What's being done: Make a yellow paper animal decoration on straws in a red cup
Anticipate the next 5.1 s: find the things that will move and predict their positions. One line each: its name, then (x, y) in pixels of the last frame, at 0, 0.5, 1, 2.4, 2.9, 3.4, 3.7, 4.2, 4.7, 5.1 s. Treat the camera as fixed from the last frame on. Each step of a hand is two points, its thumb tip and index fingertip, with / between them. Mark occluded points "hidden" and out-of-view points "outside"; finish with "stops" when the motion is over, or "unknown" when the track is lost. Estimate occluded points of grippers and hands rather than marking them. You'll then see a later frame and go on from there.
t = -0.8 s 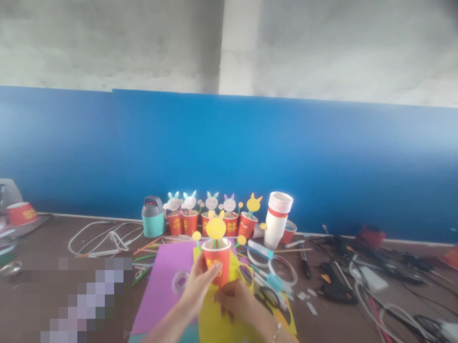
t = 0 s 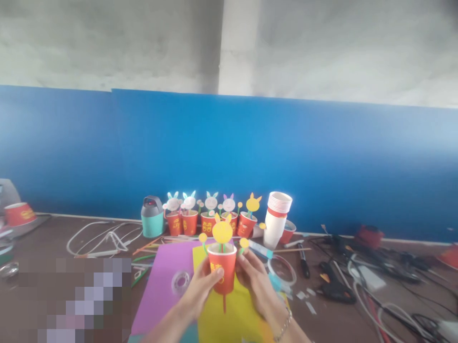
red cup with yellow paper animal on straws: (223, 270) (223, 272) (224, 275) (214, 255) (210, 251) (212, 253) (212, 253) (213, 254) (219, 262) (222, 267)
black-handled scissors: (261, 300) (261, 300) (261, 300) (261, 300) (259, 297) (256, 294) (274, 285) (283, 289) (262, 294) (243, 298)
left hand: (223, 268)/(225, 251) (223, 272)/(227, 253) (222, 274)/(229, 257) (215, 255)/(213, 241) (211, 252)/(207, 240) (212, 253)/(209, 240) (212, 253)/(211, 241) (214, 254)/(214, 245) (220, 262)/(219, 252) (222, 268)/(222, 256)
right hand: (237, 255)/(237, 258) (240, 259)/(240, 265) (241, 263)/(242, 273) (276, 301)/(263, 288) unknown

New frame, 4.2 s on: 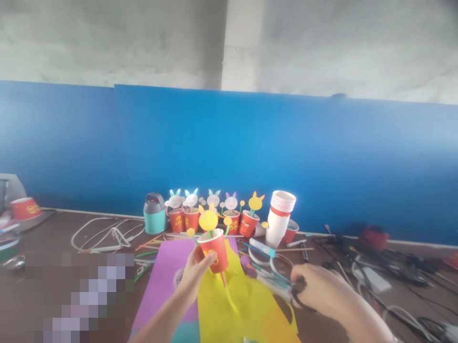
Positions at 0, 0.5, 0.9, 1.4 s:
red cup with yellow paper animal on straws: (215, 252) (221, 260) (224, 265) (221, 260)
black-handled scissors: (290, 289) (266, 293) (247, 297) (251, 301)
left hand: (215, 252)/(216, 242) (221, 259)/(220, 250) (224, 266)/(224, 254) (220, 261)/(221, 249)

